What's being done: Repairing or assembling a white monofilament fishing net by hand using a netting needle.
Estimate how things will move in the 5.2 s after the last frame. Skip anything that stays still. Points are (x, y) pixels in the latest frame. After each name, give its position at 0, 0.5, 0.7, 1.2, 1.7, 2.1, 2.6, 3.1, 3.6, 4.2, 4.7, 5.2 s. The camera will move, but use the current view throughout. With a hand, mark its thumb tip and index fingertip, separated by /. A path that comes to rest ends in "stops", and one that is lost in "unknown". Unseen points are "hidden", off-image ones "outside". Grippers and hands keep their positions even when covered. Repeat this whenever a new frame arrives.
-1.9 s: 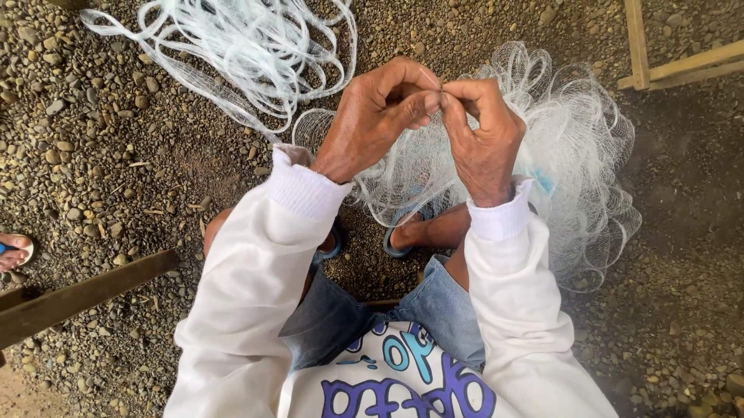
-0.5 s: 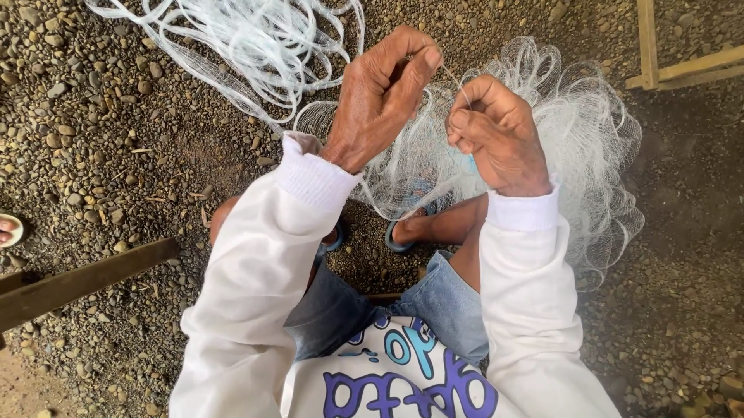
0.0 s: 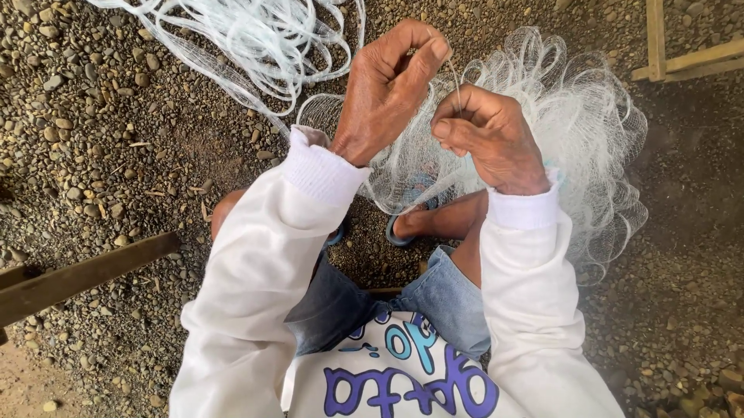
white monofilament fishing net: (546, 149) (551, 151) (553, 151) (556, 150) (549, 153) (556, 150) (480, 152) (491, 151) (489, 150) (493, 152) (488, 150) (483, 151)
thin stiff threading line (needle): (457, 84) (452, 78) (454, 77) (448, 75) (453, 75) (451, 69) (487, 36) (534, 24) (550, 17) (526, 17) (504, 17) (449, 79)
left hand: (442, 45)/(440, 66) (422, 25)/(428, 46) (425, 24)/(429, 46) (423, 26)/(427, 44) (432, 38)/(436, 56) (443, 47)/(445, 68) (437, 38)/(437, 66) (437, 75)/(447, 32) (448, 65)/(453, 40) (445, 69)/(449, 49) stops
right hand: (436, 125)/(437, 127) (440, 125)/(440, 123) (440, 124)/(443, 117) (436, 130)/(432, 112) (481, 83)/(433, 92) (453, 86)/(436, 88) (483, 67)/(481, 58) (520, 47)/(517, 48) (535, 39)/(532, 40) (563, 23)/(558, 18) (493, 50)/(494, 41) (460, 92)/(453, 93)

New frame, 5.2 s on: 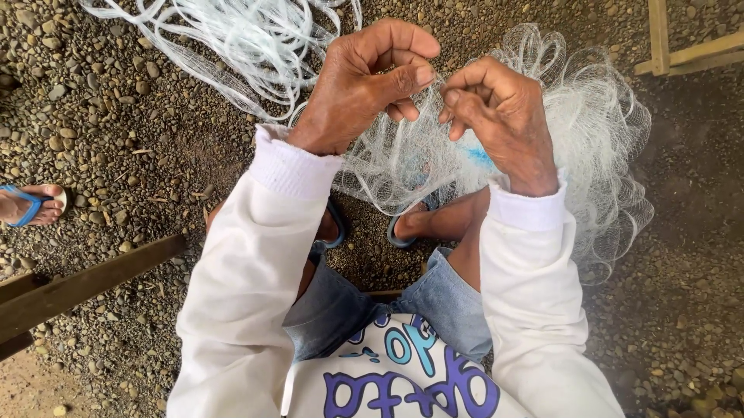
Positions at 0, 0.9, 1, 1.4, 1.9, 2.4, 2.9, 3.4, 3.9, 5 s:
white monofilament fishing net: (474, 153) (469, 157) (470, 157) (470, 157) (475, 158) (471, 160) (466, 168) (475, 160) (482, 159) (476, 160)
thin stiff threading line (needle): (439, 81) (436, 105) (437, 105) (437, 98) (455, 87) (450, 87) (437, 95) (494, 140) (480, 145) hidden
left hand: (430, 70)/(434, 47) (434, 75)/(441, 60) (436, 75)/(443, 62) (437, 73)/(446, 73) (448, 77)/(465, 71) (447, 72)/(455, 73) (413, 38)/(412, 50) (432, 47)/(471, 65) (435, 78)/(440, 105) (476, 254)/(491, 238)
right hand: (450, 94)/(444, 95) (442, 118)/(436, 122) (437, 119)/(435, 119) (442, 114)/(439, 114) (458, 100)/(454, 97) (443, 102)/(446, 92) (450, 122)/(441, 113) (495, 115)/(482, 114) (535, 121)/(525, 125) outside

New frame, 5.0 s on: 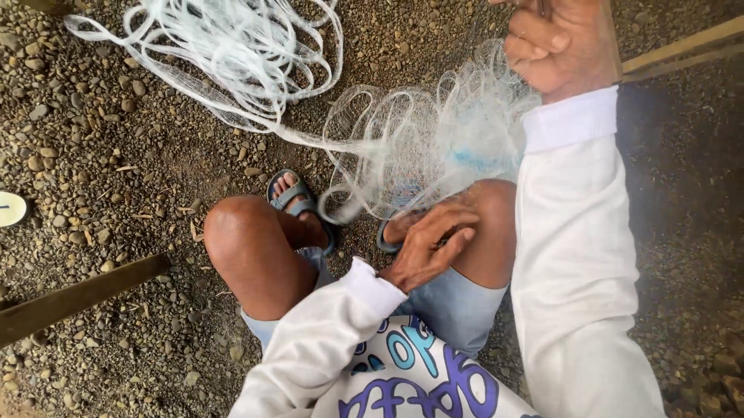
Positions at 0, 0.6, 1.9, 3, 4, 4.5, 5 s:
white monofilament fishing net: (459, 145) (474, 150) (417, 141) (455, 168) (464, 142) (469, 139) (464, 147)
thin stiff threading line (needle): hidden (546, 25) (577, 73) hidden (446, 33) (442, 19) outside
left hand: (466, 235)/(478, 220) (382, 90)/(375, 107) (205, 144)/(204, 144) (312, 146)/(312, 128) (405, 97)/(412, 88) (395, 83)/(401, 64) (391, 51)/(403, 58)
right hand: outside (556, 61)/(550, 81) (575, 89)/(566, 100) (473, 122)/(466, 129) (474, 59)/(468, 76) (467, 52)/(462, 72) (458, 48)/(452, 57)

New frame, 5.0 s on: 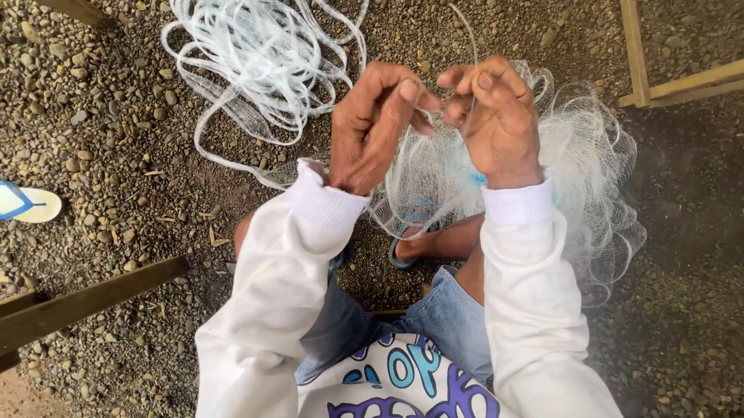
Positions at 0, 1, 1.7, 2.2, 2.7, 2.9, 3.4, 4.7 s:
white monofilament fishing net: (477, 176) (486, 173) (482, 168) (480, 163) (489, 159) (488, 157) (462, 178) (475, 162)
thin stiff threading line (needle): (470, 35) (486, 33) (444, 78) (449, 67) (478, 57) (474, 59) (428, 95) (444, 62)
left hand: (410, 86)/(421, 92) (420, 88)/(424, 93) (409, 77)/(412, 87) (409, 78)/(412, 89) (412, 79)/(414, 88) (414, 79)/(416, 88) (410, 82)/(410, 95) (419, 110)/(425, 111)
right hand: (476, 81)/(470, 88) (475, 66)/(468, 61) (468, 87)/(463, 96) (461, 88)/(455, 96) (472, 86)/(467, 82) (469, 88)/(463, 90) (442, 120)/(442, 136) (455, 79)/(451, 77)

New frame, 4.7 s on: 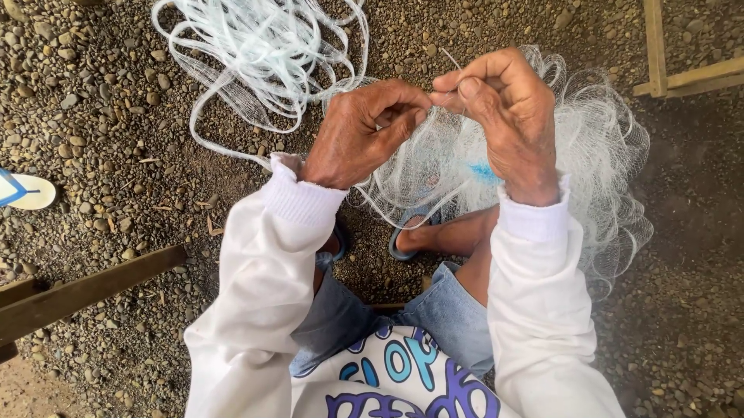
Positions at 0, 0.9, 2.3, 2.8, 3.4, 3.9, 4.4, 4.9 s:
thin stiff threading line (needle): (452, 60) (468, 55) (443, 69) (452, 69) (446, 72) (438, 76) (430, 90) (429, 94)
left hand: (423, 112)/(430, 113) (435, 113)/(440, 116) (414, 89)/(421, 97) (411, 88)/(417, 95) (399, 77)/(410, 83) (403, 80)/(410, 86) stops
right hand: (464, 80)/(459, 76) (477, 78)/(474, 76) (455, 89)/(451, 90) (464, 87)/(458, 86) (455, 93)/(454, 90) (448, 99)/(448, 96) (446, 108)/(442, 105) (446, 110)/(441, 107)

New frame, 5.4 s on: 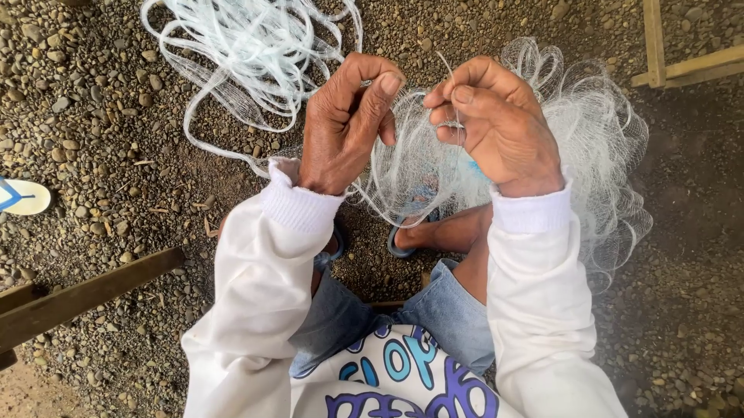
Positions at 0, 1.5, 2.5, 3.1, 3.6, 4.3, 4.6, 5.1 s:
white monofilament fishing net: (477, 172) (470, 168) (463, 178) (469, 170) (475, 176) (460, 176) (460, 175) (471, 171)
thin stiff threading line (needle): (450, 72) (420, 103) (420, 103) (404, 84) (393, 91) (426, 95) (425, 95) (431, 76)
left hand: (392, 79)/(402, 87) (393, 81)/(400, 91) (407, 90)/(425, 86) (370, 68)/(381, 57) (382, 81)/(396, 69) (416, 100)/(424, 88) (407, 95)/(422, 90) (407, 112)/(426, 115)
right hand: (453, 94)/(451, 93) (433, 115)/(428, 110) (423, 117)/(421, 99) (437, 110)/(433, 87) (450, 154)/(442, 106) (430, 105)/(422, 95) (433, 108)/(425, 106) (445, 94)/(437, 90)

